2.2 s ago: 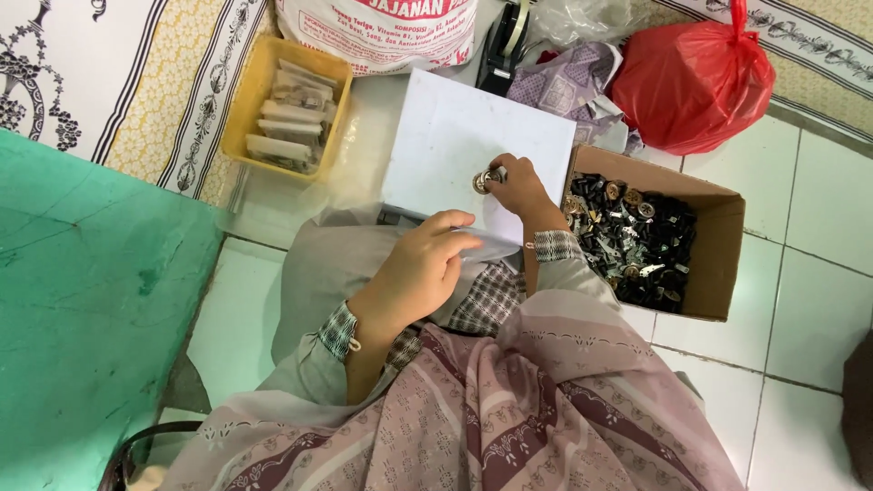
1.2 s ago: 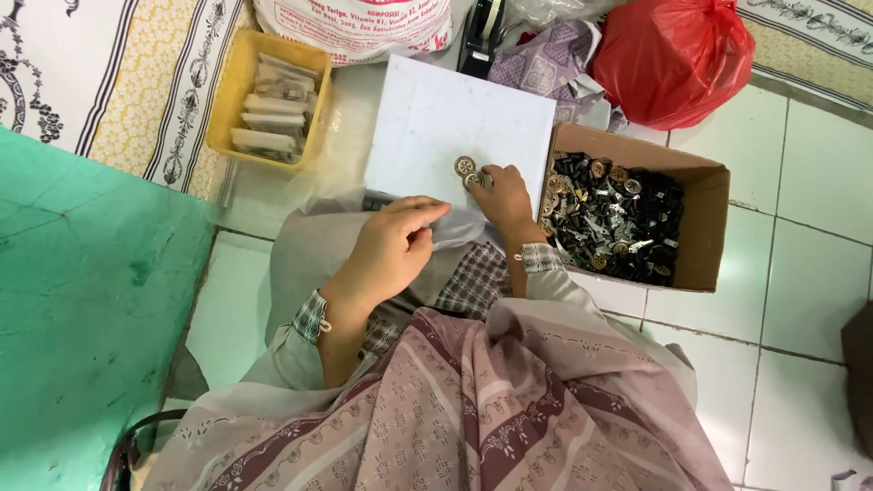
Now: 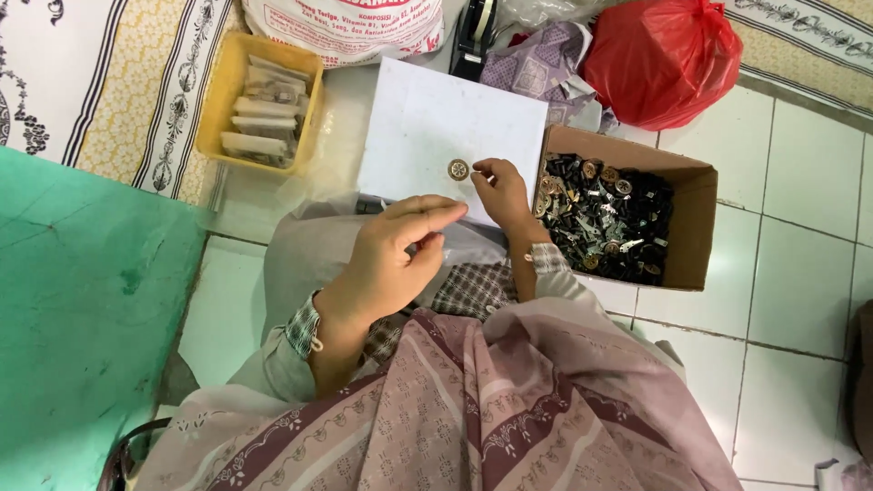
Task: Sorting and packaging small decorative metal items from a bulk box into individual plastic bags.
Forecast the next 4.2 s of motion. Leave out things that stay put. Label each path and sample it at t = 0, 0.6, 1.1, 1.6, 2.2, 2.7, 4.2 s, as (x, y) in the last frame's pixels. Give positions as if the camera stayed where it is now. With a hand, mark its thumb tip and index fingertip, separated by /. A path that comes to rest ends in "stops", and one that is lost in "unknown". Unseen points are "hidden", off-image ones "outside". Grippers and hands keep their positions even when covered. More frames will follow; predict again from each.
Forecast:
clear plastic bag: (471, 245) (457, 231) (464, 230) (458, 229) (459, 225) (502, 165) (467, 189)
round gold metal button: (458, 170) (460, 169) (504, 195) hidden hidden hidden hidden
left hand: (438, 232)/(464, 206) (419, 236)/(440, 246) (430, 220)/(453, 207) (429, 213)/(456, 201) (414, 222)/(411, 172) (461, 253)/(465, 239) (474, 269)/(478, 247)
right hand: (476, 172)/(476, 166) (457, 177)/(469, 161) (510, 201)/(524, 195) (470, 231)/(471, 225) (490, 232)/(497, 234) (610, 210)/(621, 172) (502, 204)/(507, 198)

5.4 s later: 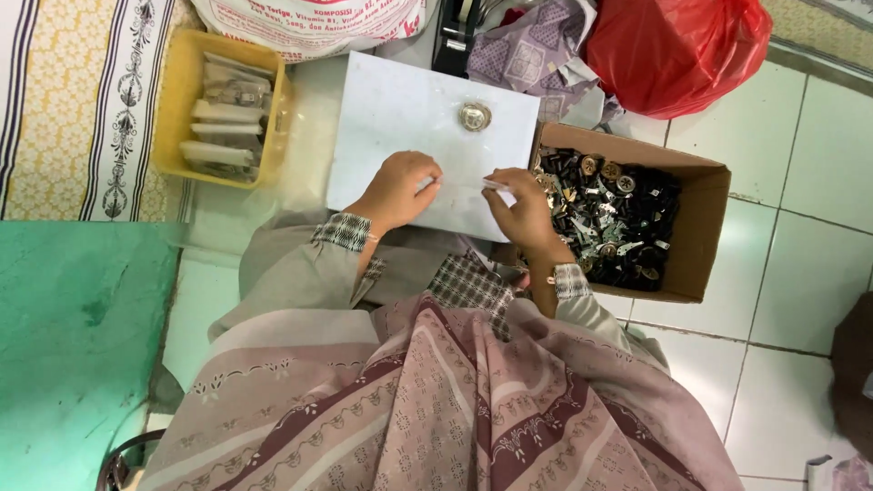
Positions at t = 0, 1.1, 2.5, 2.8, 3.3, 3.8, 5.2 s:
clear plastic bag: (464, 154) (455, 160) (456, 169) (455, 166) (454, 169) (452, 175) (441, 185)
left hand: (436, 182)/(438, 178) (426, 207)/(431, 195) (427, 222)/(428, 223) (428, 214)/(429, 210) (432, 218)/(430, 217) (429, 211)/(433, 208) (429, 220)/(425, 221)
right hand: (484, 190)/(486, 185) (472, 210)/(476, 217) (463, 228)/(458, 224) (468, 218)/(470, 209) (456, 234)/(462, 219) (468, 219)/(471, 206) (458, 222)/(459, 219)

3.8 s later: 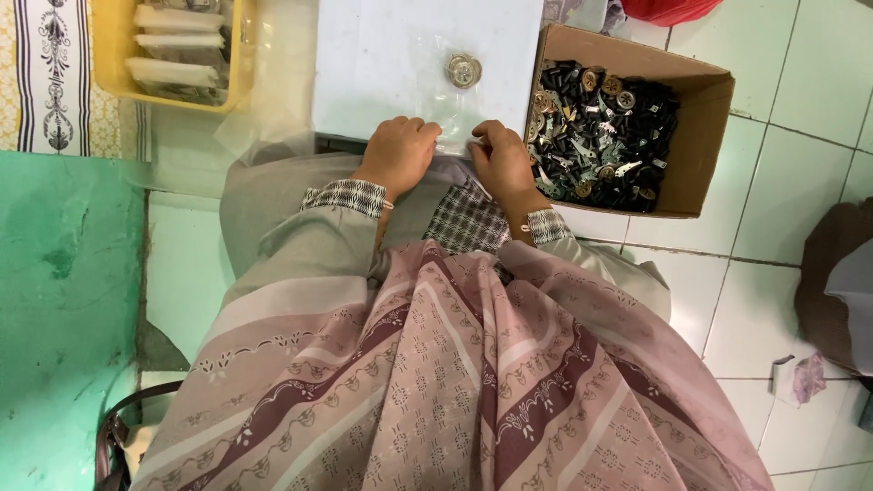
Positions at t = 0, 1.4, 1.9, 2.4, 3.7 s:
clear plastic bag: (454, 98) (444, 109) (443, 117) stops
right hand: (473, 147)/(476, 132) (464, 150)/(466, 147) (467, 146)/(465, 133) stops

